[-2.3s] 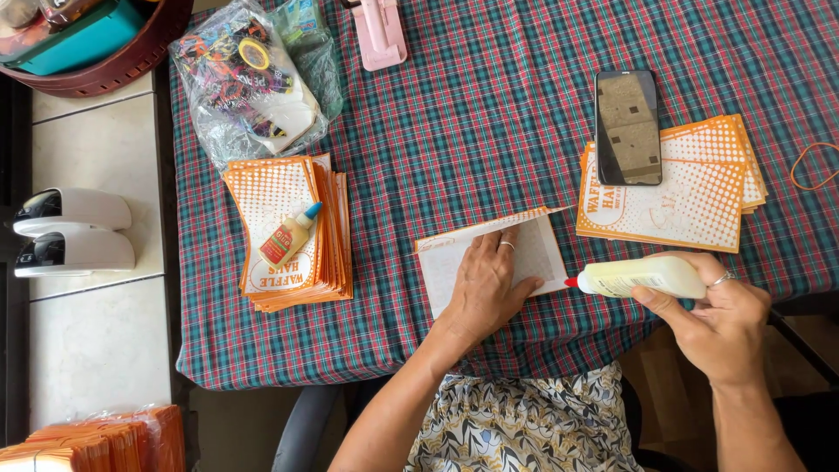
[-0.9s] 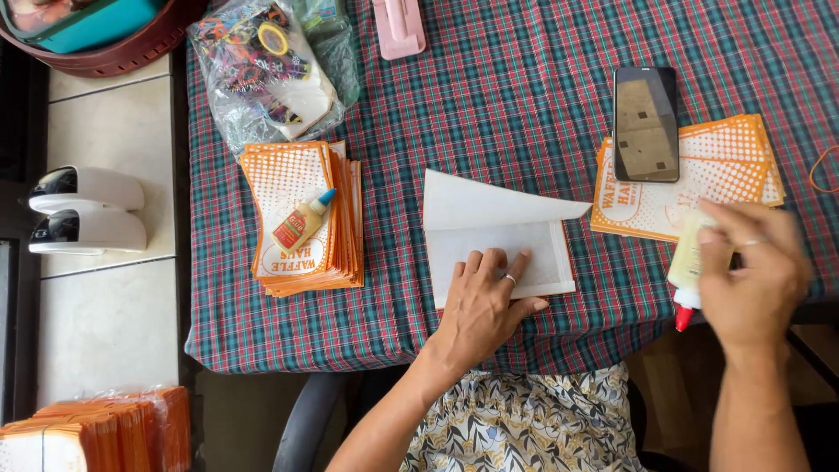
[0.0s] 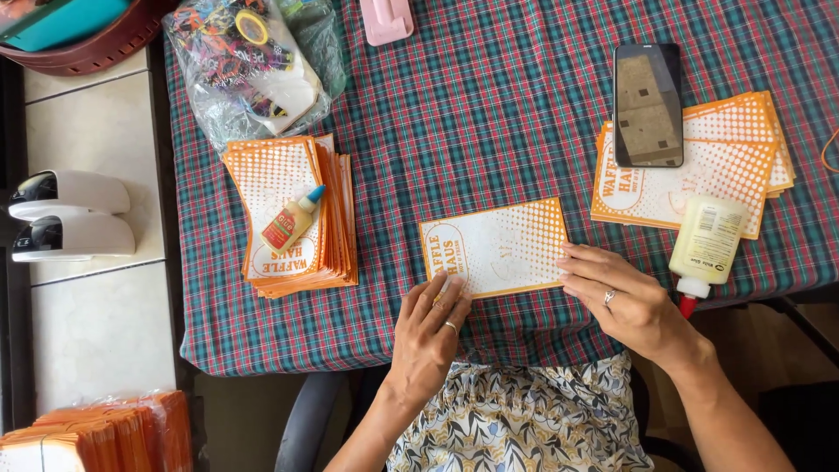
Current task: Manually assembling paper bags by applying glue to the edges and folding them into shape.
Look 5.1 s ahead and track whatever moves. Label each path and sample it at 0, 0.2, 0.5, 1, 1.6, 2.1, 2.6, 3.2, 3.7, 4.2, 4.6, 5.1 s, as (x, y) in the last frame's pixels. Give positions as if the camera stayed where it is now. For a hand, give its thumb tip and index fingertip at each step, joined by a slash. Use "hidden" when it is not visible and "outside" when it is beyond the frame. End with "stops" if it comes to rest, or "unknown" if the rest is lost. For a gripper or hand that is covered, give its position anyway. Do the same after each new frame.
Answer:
orange and white Waffle Haus paper bag: (494, 249) (494, 249) (496, 249) (496, 250) (498, 249) (497, 251) (495, 248) (497, 250) (501, 265) stops
left hand: (457, 308)/(470, 293) (455, 304)/(466, 289) (455, 304)/(466, 289) (457, 302)/(464, 291) (459, 308)/(463, 293) (542, 231)/(538, 212) (553, 242)/(542, 208) (555, 259)/(522, 204) (508, 279)/(502, 245) (533, 297)/(491, 228) (496, 342)/(437, 222) (469, 300)/(438, 225)
right hand: (569, 290)/(561, 280) (567, 291)/(558, 279) (562, 288)/(558, 278) (562, 286)/(557, 276) (579, 278)/(551, 206) (575, 289)/(549, 204) (572, 285)/(547, 208) (592, 231)/(562, 203) (563, 309)/(551, 284) (534, 292)/(543, 225) (534, 311)/(545, 227) (545, 310)/(555, 227)

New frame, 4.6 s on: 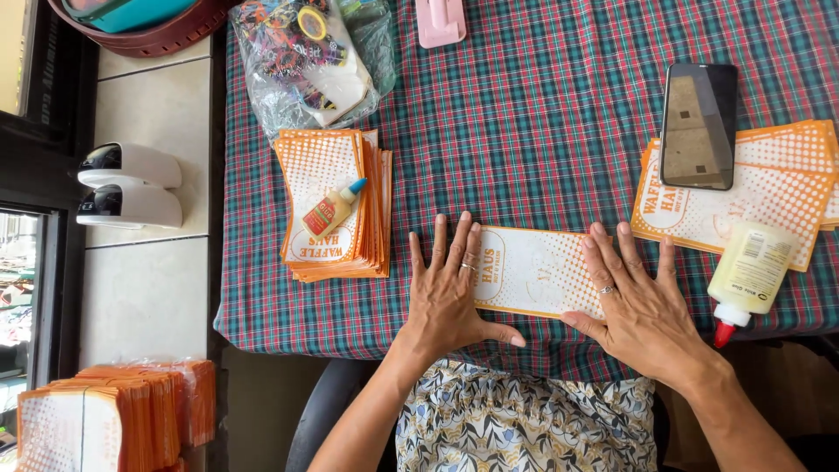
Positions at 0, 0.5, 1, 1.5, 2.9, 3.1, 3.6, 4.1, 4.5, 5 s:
large glue bottle with red tip: (750, 271) (750, 271) (750, 271) (750, 271) (684, 292) (689, 303) (798, 273) (711, 246) (670, 221) (667, 207)
orange and white Waffle Haus paper bag: (537, 273) (536, 273) (537, 274) (529, 272) (433, 203) stops
orange and white Waffle Haus paper bag: (732, 208) (732, 208) (732, 208) (732, 208) (527, 247) (532, 250) stops
left hand: (525, 349)/(477, 225) (501, 304)/(477, 227) (536, 290)/(508, 218) (544, 365)/(524, 245) (559, 303)/(554, 260) (552, 293)/(558, 266) (555, 276)/(541, 266) (551, 285)/(572, 277) (570, 270)/(561, 220) (571, 268)/(552, 230)
right hand: (566, 322)/(588, 239) (578, 322)/(598, 240) (583, 333)/(604, 240) (608, 310)/(658, 224) (673, 305)/(680, 254) (696, 334)/(714, 264) (785, 295)/(799, 248) (700, 258)/(733, 237) (651, 237)/(689, 210) (648, 219)/(679, 199)

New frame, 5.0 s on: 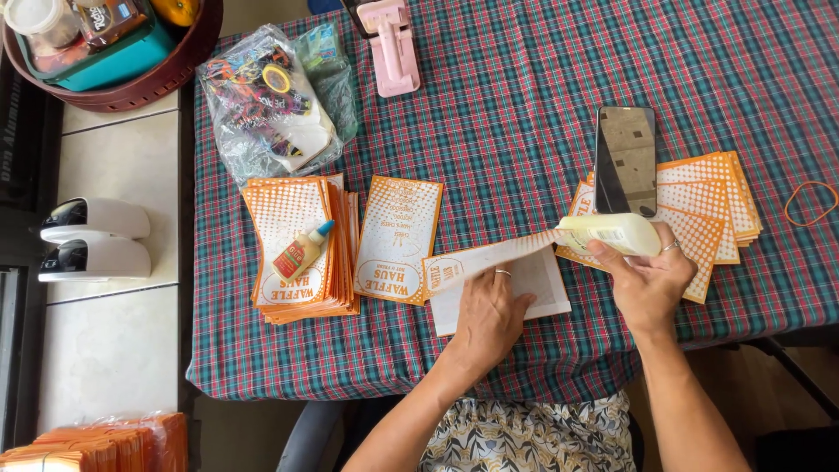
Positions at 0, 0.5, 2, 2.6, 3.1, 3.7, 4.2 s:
large glue bottle with red tip: (607, 235) (630, 284) (667, 270) (675, 271) stops
left hand: (531, 294)/(510, 259) (529, 296)/(512, 249) (523, 300)/(525, 277) (543, 333)/(531, 299) (479, 346)/(495, 343) (465, 334)/(474, 322) (468, 333)/(477, 323)
right hand: (592, 246)/(617, 227) (622, 297)/(641, 270) (679, 264)/(689, 251) (570, 262)/(560, 201) (588, 292)/(560, 286) (564, 316)/(557, 311) (555, 307)/(556, 296)

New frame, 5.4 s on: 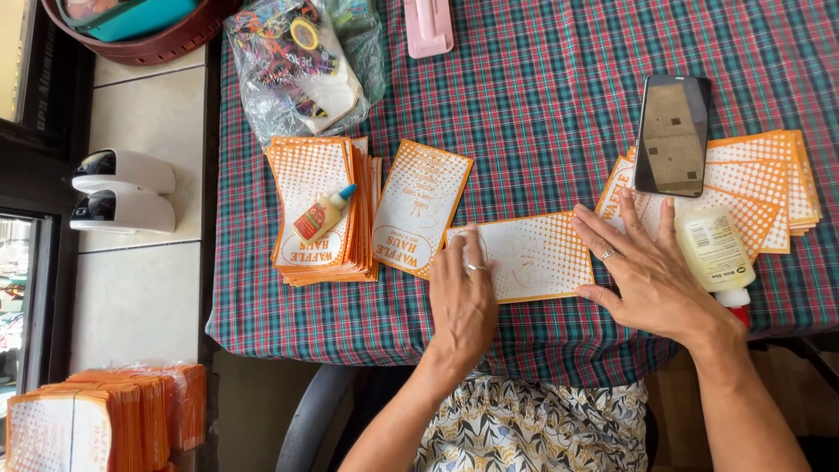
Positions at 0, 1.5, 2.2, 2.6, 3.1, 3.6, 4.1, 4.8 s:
large glue bottle with red tip: (716, 253) (825, 246) outside outside (800, 273) (689, 217) (676, 197) (704, 261)
orange and white Waffle Haus paper bag: (519, 258) (432, 214) stops
orange and white Waffle Haus paper bag: (679, 212) (686, 226) (633, 259) (576, 258) (558, 238) (547, 240) stops
left hand: (488, 258)/(471, 228) (584, 240)/(616, 222) (593, 282)/(571, 273) (543, 236)/(530, 238) (566, 272)/(583, 236) (585, 249)/(553, 254) (595, 264)/(566, 201) (593, 264)/(566, 204)
right hand: (579, 296)/(574, 215) (797, 264)/outside (828, 266)/outside outside (799, 284)/outside (673, 226)/(721, 206) (660, 205)/(705, 193) (691, 272)/(731, 247)

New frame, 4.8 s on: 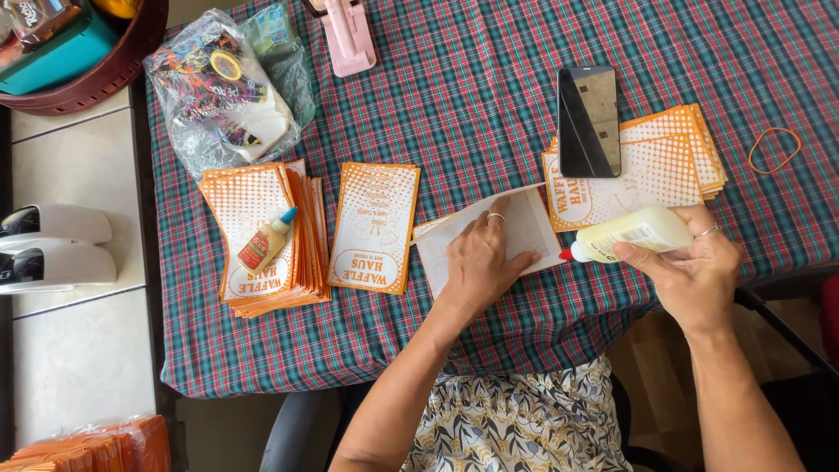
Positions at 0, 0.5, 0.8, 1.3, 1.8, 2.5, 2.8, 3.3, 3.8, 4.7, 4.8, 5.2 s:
large glue bottle with red tip: (629, 237) (560, 267) (496, 286) (670, 230) (676, 233) (676, 233) (676, 233) (676, 233) (676, 233) (674, 218) (678, 224) (784, 204)
orange and white Waffle Haus paper bag: (488, 240) (485, 239) (485, 239) (484, 249) (486, 253) (483, 251) (482, 251) (485, 253) (482, 252) (495, 275) (499, 297) (398, 238)
left hand: (536, 254)/(502, 200) (502, 233)/(511, 218) (494, 222)/(498, 237) (503, 269)/(502, 237) (461, 305)/(473, 302) (445, 301)/(458, 282) (449, 301)/(459, 281) (483, 297)/(460, 284) (438, 261)/(443, 217) (529, 353)/(506, 264) (477, 337)/(506, 284) (372, 275)/(367, 223)
right hand: (620, 249)/(650, 221) (555, 278)/(581, 257) (493, 298)/(517, 273) (681, 217)/(717, 207) (599, 256)/(592, 256) (555, 283)/(543, 276) (547, 283)/(545, 273) (551, 285)/(535, 211) (547, 288)/(532, 209) (634, 235)/(684, 184) (643, 254)/(703, 191) (745, 215)/(808, 182)

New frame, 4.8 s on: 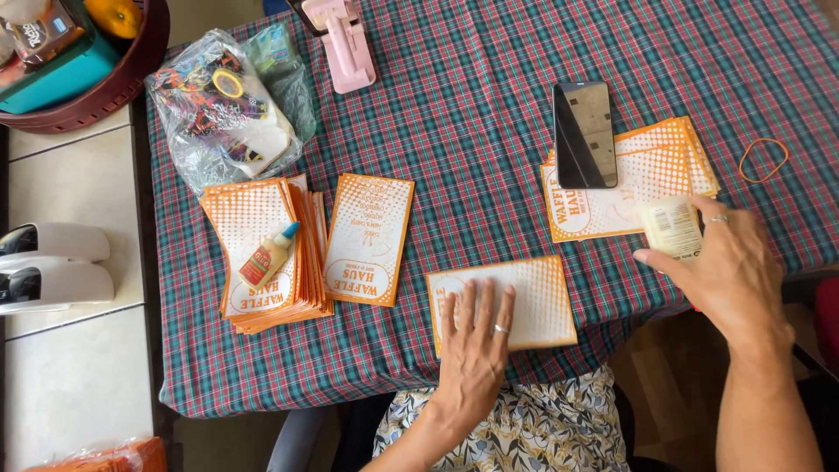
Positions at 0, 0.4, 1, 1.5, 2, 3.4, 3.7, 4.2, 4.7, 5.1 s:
large glue bottle with red tip: (673, 231) (773, 209) (773, 217) (773, 217) (773, 217) (687, 238) (610, 226) (603, 216) (627, 262) (631, 277)
orange and white Waffle Haus paper bag: (501, 305) (402, 248) (379, 230) (366, 230) (376, 235) stops
orange and white Waffle Haus paper bag: (620, 193) (620, 193) (614, 197) (646, 240) (523, 255) (493, 260) stops
left hand: (480, 346)/(507, 292) (376, 286)/(371, 234) (414, 242)/(371, 219) (410, 226)/(347, 214) (518, 300)/(526, 288) (518, 273)/(520, 242) (531, 273)/(517, 226) (538, 282)/(513, 229) (541, 284)/(513, 232) (525, 271)/(514, 243)
right hand: (640, 261)/(696, 198) (737, 221)/(795, 188) (665, 216)/(698, 209) (720, 260)/(729, 254) (584, 272)/(579, 264) (670, 249)/(699, 227) (596, 238)/(619, 216) (587, 224)/(607, 207) (614, 275)/(634, 255) (619, 290)/(639, 276)

